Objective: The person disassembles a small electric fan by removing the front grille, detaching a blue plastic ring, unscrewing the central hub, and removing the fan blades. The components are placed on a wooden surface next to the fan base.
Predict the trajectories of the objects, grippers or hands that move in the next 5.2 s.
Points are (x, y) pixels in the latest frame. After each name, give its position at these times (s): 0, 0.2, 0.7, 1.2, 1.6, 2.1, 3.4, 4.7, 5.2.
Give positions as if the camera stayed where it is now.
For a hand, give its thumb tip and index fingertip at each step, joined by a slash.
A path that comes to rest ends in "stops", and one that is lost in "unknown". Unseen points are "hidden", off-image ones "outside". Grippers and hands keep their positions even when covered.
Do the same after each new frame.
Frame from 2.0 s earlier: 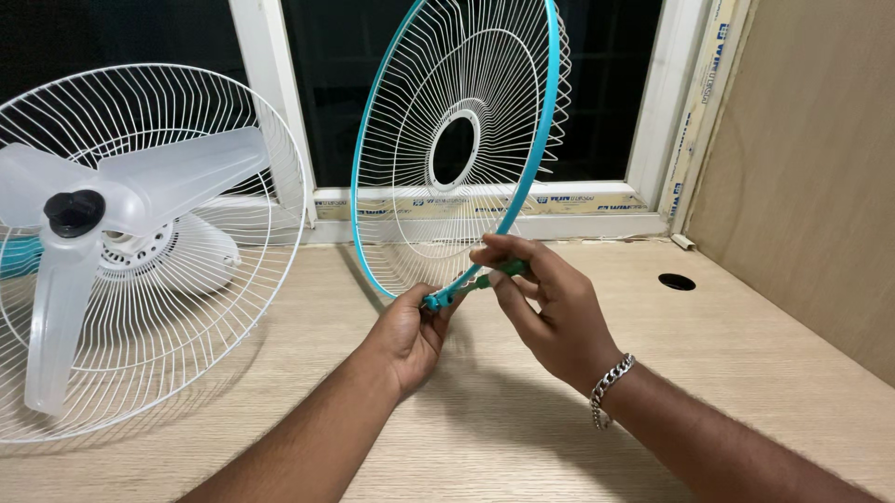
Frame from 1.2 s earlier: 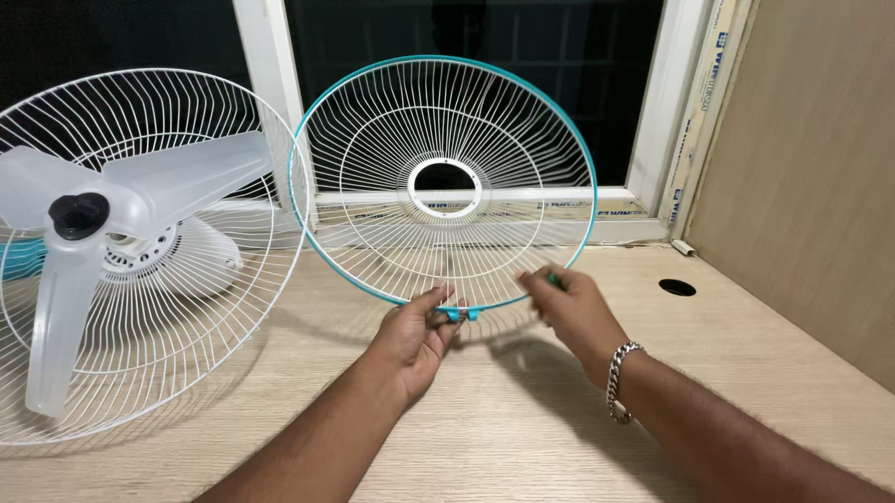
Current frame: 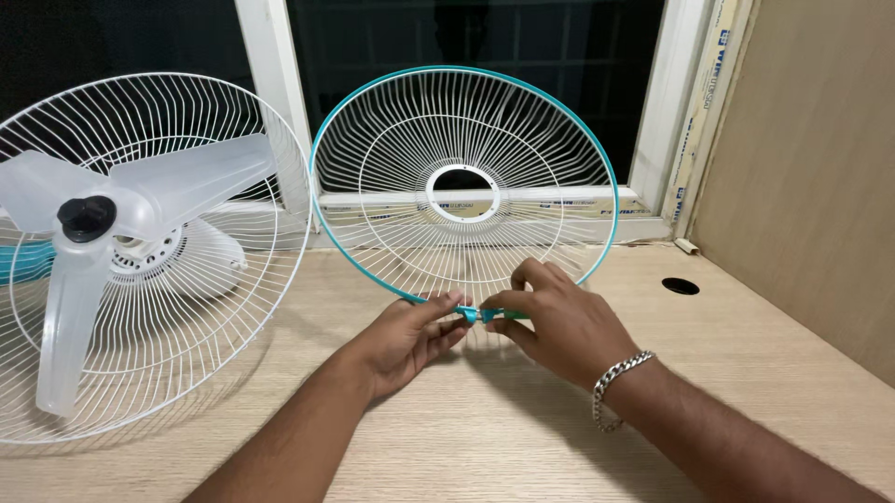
white wire front grille: (463, 193) (470, 197) (497, 209) (517, 216) (532, 267) (546, 285) stops
blue plastic ring: (464, 191) (470, 193) (501, 206) (538, 216) (547, 258) (555, 259) (527, 247) stops
green-handled screwdriver: (515, 314) (520, 324) (506, 340) (507, 336) (507, 342) (518, 315) (534, 320) stops
small metal screw: (480, 316) (485, 326) (471, 328) (472, 322) (460, 329) hidden hidden hidden hidden
left hand: (455, 292)/(469, 307) (460, 297)/(468, 317) (466, 303)/(409, 305) (452, 329)/(449, 298) (441, 318)/(435, 302) (444, 294)/(452, 280) (472, 322)/(457, 319) (473, 318)/(474, 301) (471, 322)/(473, 308)
right hand: (497, 333)/(488, 312) (510, 336)/(493, 314) (504, 347)/(482, 320) (504, 337)/(501, 324) (487, 342)/(491, 329) (496, 322)/(491, 301) (520, 328)/(488, 303) stops

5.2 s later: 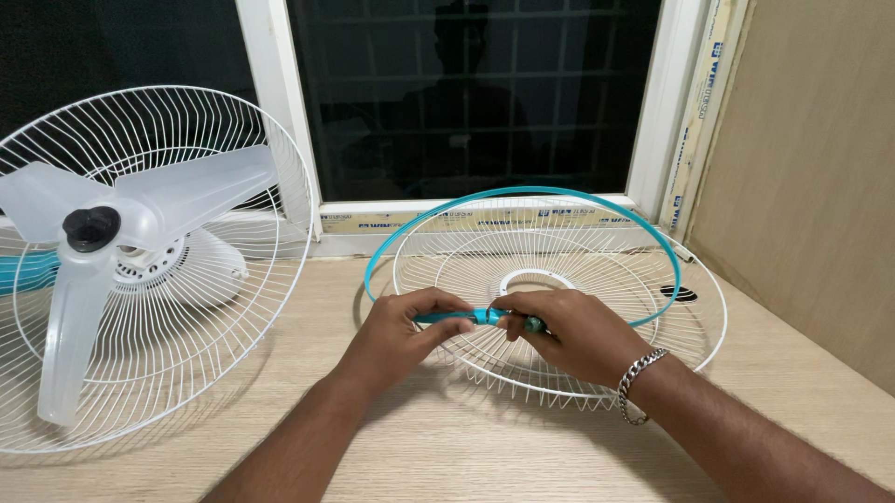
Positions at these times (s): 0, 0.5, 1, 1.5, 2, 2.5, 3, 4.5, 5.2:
green-handled screwdriver: (534, 324) (535, 324) (536, 321) (541, 319) (553, 304) (560, 314) (561, 316) stops
left hand: (468, 331)/(470, 317) (468, 333)/(474, 316) (469, 328)/(476, 313) (469, 327)/(479, 315) (464, 321)/(471, 315) (469, 328)/(475, 318) (478, 336)/(483, 327) (490, 342)/(477, 338) (491, 335)/(475, 338)
right hand: (516, 332)/(492, 309) (519, 332)/(495, 311) (518, 330)/(498, 307) (512, 335)/(498, 309) (514, 336)/(513, 311) (520, 350)/(512, 324) (521, 352)/(510, 329) (528, 349)/(514, 328) (529, 343)/(525, 322)

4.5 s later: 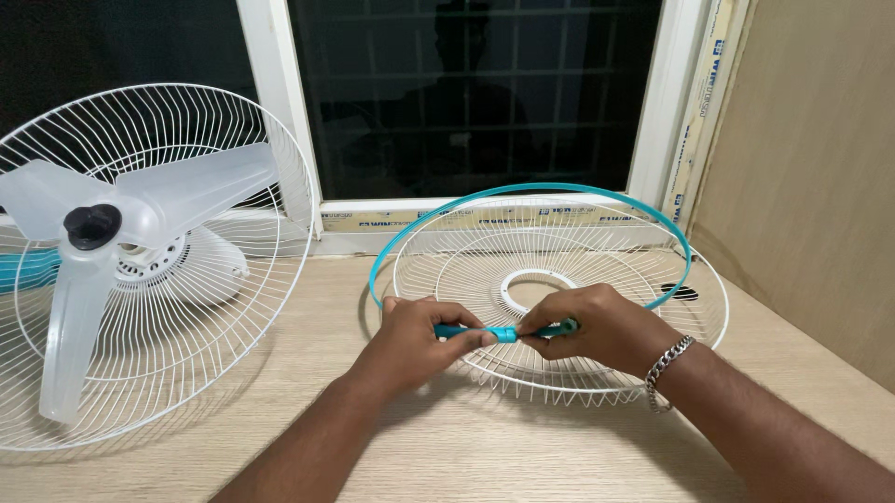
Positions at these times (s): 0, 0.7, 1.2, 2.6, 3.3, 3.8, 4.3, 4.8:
blue plastic ring: (530, 258) (530, 256) (523, 256) (497, 260) (501, 291) stops
green-handled screwdriver: (566, 326) (567, 323) (562, 318) (587, 268) (553, 287) (547, 293) (547, 289) (547, 272)
small metal screw: hidden hidden hidden (535, 278) (507, 295) (500, 300) (496, 289) (499, 269)
tiny metal nut: (375, 409) (375, 409) (375, 409) (375, 409) (375, 409) (412, 366) (448, 324) (483, 284)
left hand: (492, 343)/(479, 340) (493, 337)/(477, 339) (495, 336)/(481, 331) (469, 335)/(466, 312) (379, 382)/(366, 348) (381, 413)/(366, 404) (403, 343)/(400, 353) (483, 285)/(477, 282)
right hand: (530, 351)/(516, 329) (531, 345)/(527, 324) (530, 345)/(527, 326) (550, 293)/(554, 276) (522, 313)/(517, 293) (518, 317)/(513, 300) (508, 306)/(493, 279) (508, 281)/(503, 272)

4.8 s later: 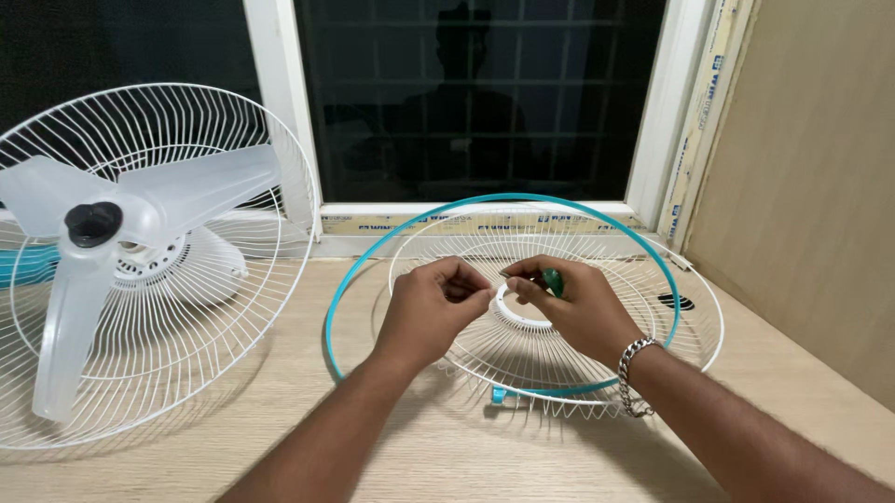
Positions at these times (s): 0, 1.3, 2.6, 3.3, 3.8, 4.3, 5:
green-handled screwdriver: (552, 281) (546, 306) (548, 314) (545, 313) (546, 306) stops
small metal screw: (505, 278) (506, 299) (502, 300) (499, 301) (497, 302) (502, 308) (515, 303)
left hand: (490, 293)/(484, 291) (500, 312)/(503, 300) (493, 305)/(478, 269) (486, 307)/(475, 275) (486, 309)/(472, 276) (490, 311)/(476, 277) (504, 316)/(501, 305)
right hand: (514, 290)/(509, 280) (513, 317)/(507, 307) (509, 318)/(504, 311) (504, 325)/(502, 312) (508, 312)/(507, 309) (509, 323)/(509, 309) (520, 301)/(519, 301)

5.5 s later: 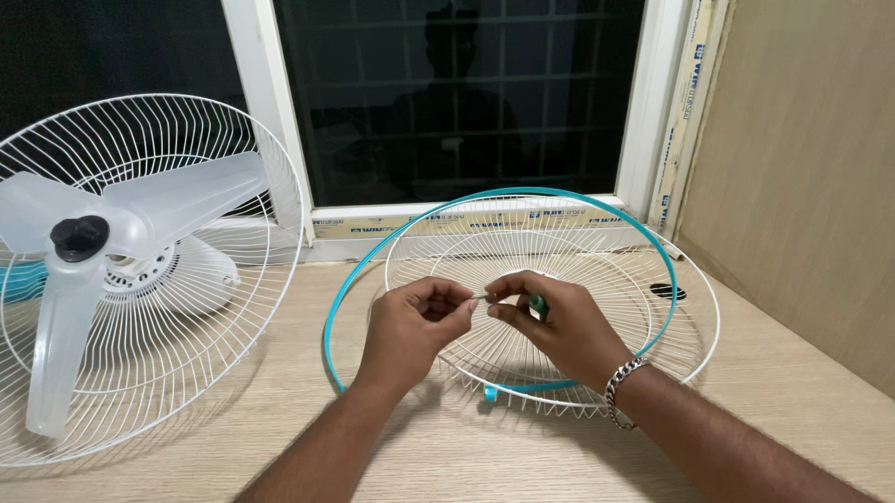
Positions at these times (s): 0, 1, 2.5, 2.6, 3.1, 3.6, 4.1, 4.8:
right hand: (496, 316)/(494, 295) (496, 313)/(495, 311) (497, 309)/(497, 316) (497, 308)/(492, 298) (495, 308)/(493, 302) (498, 308)/(500, 316) (496, 308)/(500, 316) (496, 306)/(500, 325)

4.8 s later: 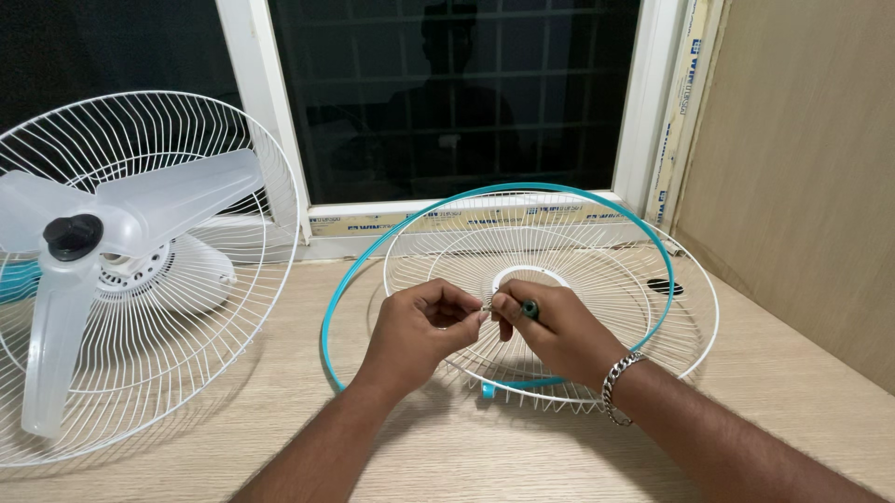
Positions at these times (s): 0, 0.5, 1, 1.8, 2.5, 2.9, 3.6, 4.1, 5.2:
white wire front grille: (531, 292) (531, 292) (531, 292) (531, 292) (531, 292) (531, 292) (531, 292) (531, 292) (513, 299)
blue plastic ring: (496, 286) (496, 286) (496, 286) (496, 286) (496, 286) (496, 286) (496, 286) (496, 286) (474, 292)
green-handled screwdriver: (530, 309) (530, 309) (526, 316) (526, 320) (528, 313) (532, 312) (529, 310) (524, 324) (752, 310)
small metal screw: (487, 309) (482, 308) (482, 307) (483, 312) (489, 313) (491, 313) (490, 313) (488, 313) (722, 329)
left hand: (479, 320)/(475, 311) (478, 318)/(472, 310) (479, 319)/(471, 311) (483, 326)/(473, 318) (485, 325)/(477, 320) (486, 327)/(478, 321) (485, 325)/(477, 321) (485, 322)/(477, 316) (391, 300)/(398, 313)
right hand: (495, 303)/(499, 322) (496, 308)/(498, 318) (487, 312)/(487, 308) (491, 316)/(493, 317) (493, 310)/(497, 324) (494, 308)/(506, 329) (494, 309)/(501, 326) (488, 321)/(496, 337) (731, 328)/(745, 329)

